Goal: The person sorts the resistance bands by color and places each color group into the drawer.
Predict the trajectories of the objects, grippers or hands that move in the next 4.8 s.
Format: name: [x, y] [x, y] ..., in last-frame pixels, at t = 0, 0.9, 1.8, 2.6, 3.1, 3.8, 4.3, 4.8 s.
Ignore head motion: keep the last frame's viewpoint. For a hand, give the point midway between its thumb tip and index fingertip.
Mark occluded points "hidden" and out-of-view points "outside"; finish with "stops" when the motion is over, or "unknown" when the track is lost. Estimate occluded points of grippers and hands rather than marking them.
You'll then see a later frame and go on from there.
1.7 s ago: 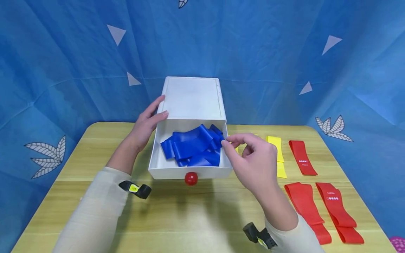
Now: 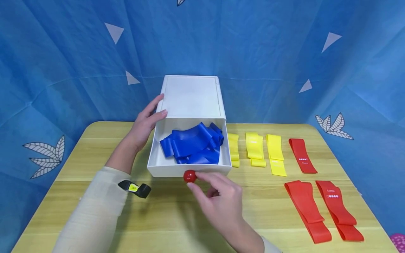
white drawer with red knob: [190, 153] [190, 143] [190, 130] [190, 125] stops
right hand: [192, 178] [192, 155] [193, 137] [193, 129] [194, 134] [191, 145] [190, 143] [189, 148]

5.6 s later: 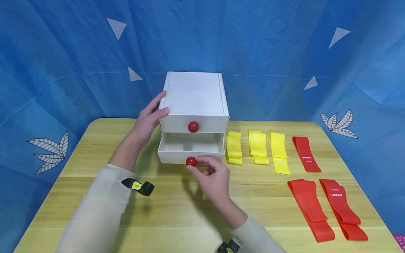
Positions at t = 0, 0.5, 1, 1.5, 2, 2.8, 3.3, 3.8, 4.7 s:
white drawer with red knob: [192, 149] [191, 153] [191, 159] stops
right hand: [193, 163] [192, 173] [191, 186] [192, 193] [220, 198] [290, 180] [305, 180] [304, 181] [303, 182]

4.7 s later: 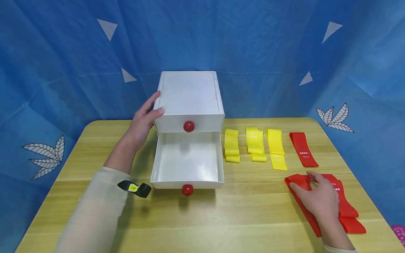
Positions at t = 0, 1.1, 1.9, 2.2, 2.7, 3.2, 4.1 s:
red resistance band: [306, 204] [306, 202] [306, 202] [304, 201] [300, 195] [292, 177] [254, 143]
right hand: [301, 178] [293, 179] [300, 179] [303, 178] [306, 174] [307, 165] [287, 133]

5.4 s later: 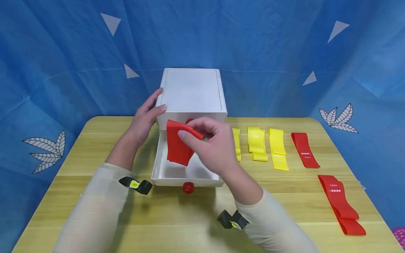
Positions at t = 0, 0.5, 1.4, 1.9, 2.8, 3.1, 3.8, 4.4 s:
red resistance band: [180, 142] [173, 154] [187, 159] [192, 156] stops
right hand: [185, 129] [176, 138] [198, 140] [208, 139] [236, 140] [257, 145] [298, 161] [322, 172]

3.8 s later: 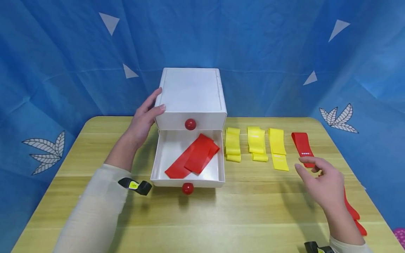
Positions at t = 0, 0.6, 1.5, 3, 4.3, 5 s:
red resistance band: [351, 210] [351, 210] [342, 205] [344, 202] [318, 165] [288, 146]
right hand: [298, 162] [322, 172] [330, 179] [342, 179] [332, 154] [304, 133]

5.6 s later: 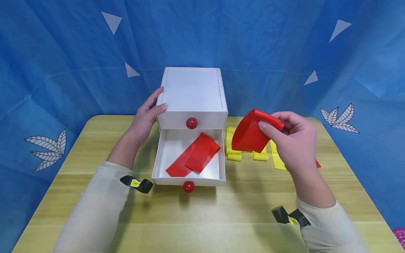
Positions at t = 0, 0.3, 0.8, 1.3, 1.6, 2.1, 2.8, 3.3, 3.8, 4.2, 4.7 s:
red resistance band: [253, 131] [238, 132] [204, 137] [177, 150] [179, 153] [187, 153] [190, 151] [192, 153] stops
right hand: [266, 119] [245, 120] [217, 124] [181, 138] [185, 140] [199, 141] [205, 140] [207, 136] [204, 138] [215, 135] [245, 134]

